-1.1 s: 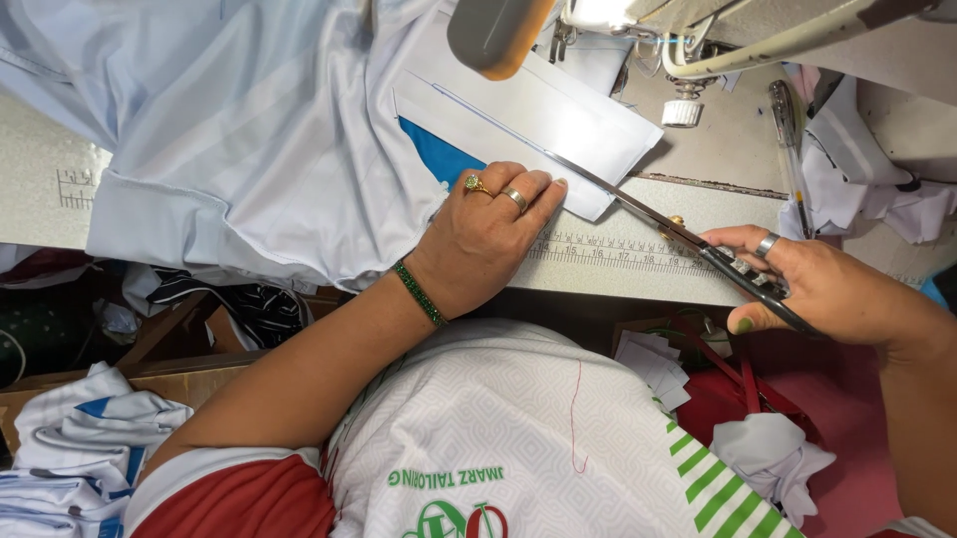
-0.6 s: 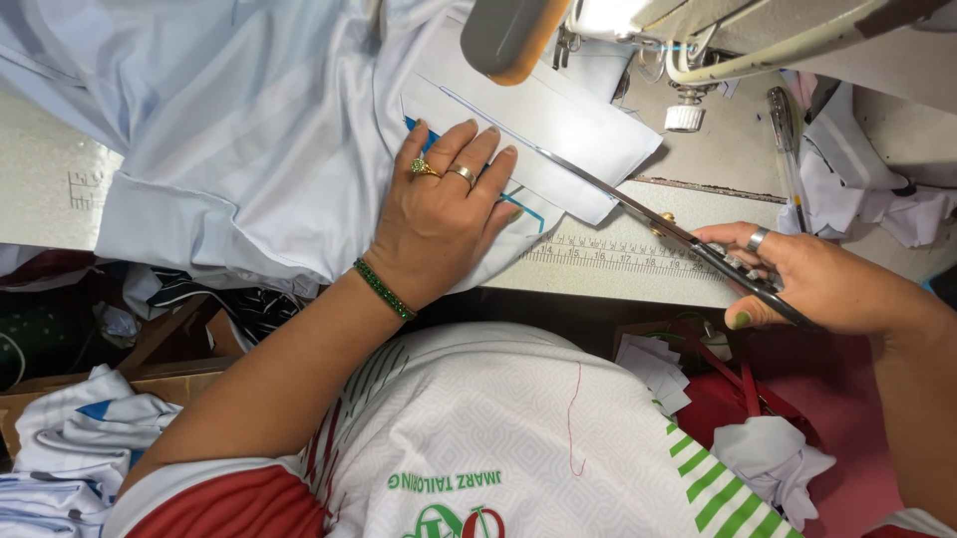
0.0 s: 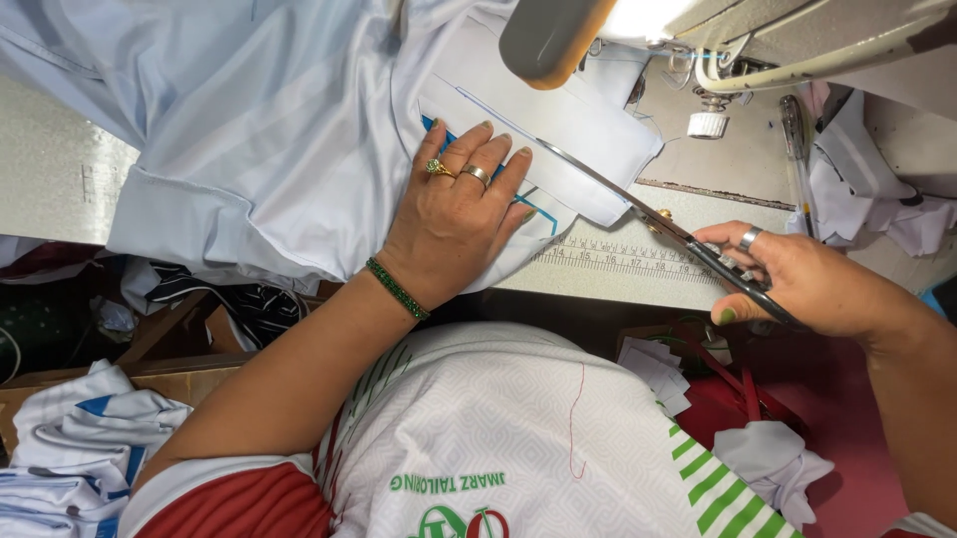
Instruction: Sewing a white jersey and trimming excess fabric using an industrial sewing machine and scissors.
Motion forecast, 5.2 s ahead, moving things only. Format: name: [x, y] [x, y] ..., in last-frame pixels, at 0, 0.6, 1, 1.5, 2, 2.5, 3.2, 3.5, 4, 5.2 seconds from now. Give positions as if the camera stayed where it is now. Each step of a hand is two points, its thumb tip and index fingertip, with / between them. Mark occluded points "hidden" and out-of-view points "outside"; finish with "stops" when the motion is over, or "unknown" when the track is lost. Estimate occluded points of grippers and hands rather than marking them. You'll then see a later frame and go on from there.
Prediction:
large black-handled scissors: [671, 229] [660, 220] [642, 207] [633, 205] [624, 194] [625, 192] [611, 178] [607, 179] [583, 159] [571, 147]
white jersey with blue print: [326, 123] [324, 121] [328, 121] [321, 119] [314, 118] [313, 121] [301, 121] [300, 123] [288, 117] [279, 118]
left hand: [528, 208]/[524, 158] [527, 213]/[520, 162] [526, 219]/[520, 161] [489, 186]/[477, 124] [492, 187]/[470, 123] [491, 187]/[471, 125] [489, 189]/[469, 128] [450, 147]/[438, 110] [411, 106]/[431, 127] [393, 111]/[426, 131]
right hand: [709, 317]/[694, 243] [696, 307]/[685, 237] [677, 293]/[666, 217] [671, 291]/[650, 227] [666, 287]/[648, 208] [662, 282]/[648, 219] [659, 267]/[640, 195] [654, 266]/[637, 206] [634, 248]/[607, 182] [634, 240]/[599, 164]

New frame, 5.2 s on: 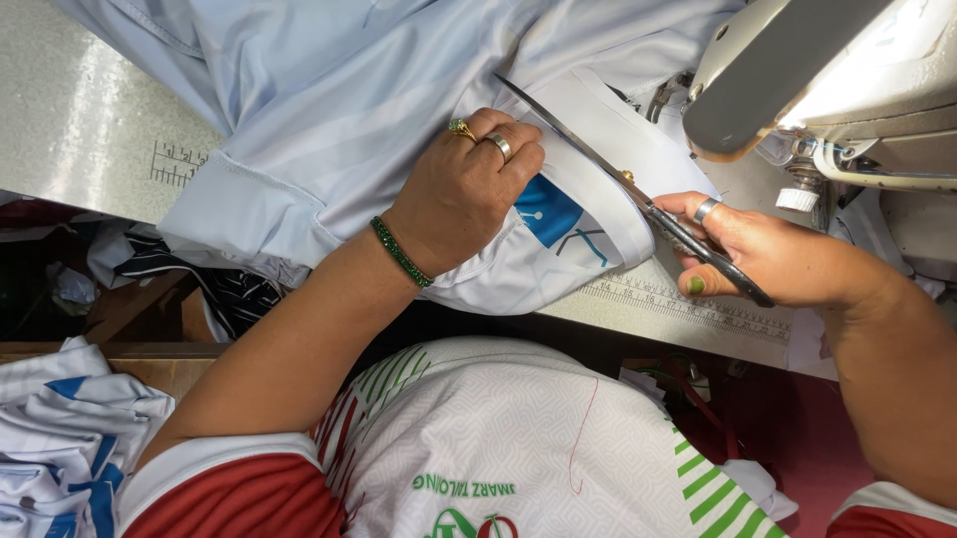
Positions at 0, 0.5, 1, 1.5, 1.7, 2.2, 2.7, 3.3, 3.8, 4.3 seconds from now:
large black-handled scissors: [631, 188] [630, 186] [631, 186] [624, 179] [624, 179] [628, 180] [622, 174] [625, 174] [672, 196] [819, 272]
left hand: [498, 138]/[525, 161] [501, 140]/[529, 156] [494, 139]/[528, 147] [497, 140]/[532, 150] [489, 134]/[526, 142] [488, 129]/[521, 137] [491, 130]/[525, 134] [487, 130]/[522, 126] [488, 149]/[525, 145] [510, 163]/[530, 171]
right hand: [682, 284]/[654, 208] [681, 281]/[656, 202] [684, 279]/[656, 197] [678, 275]/[646, 198] [679, 273]/[649, 196] [685, 271]/[644, 195] [680, 267]/[648, 189] [683, 266]/[646, 189] [732, 263]/[688, 217] [775, 351]/[835, 308]

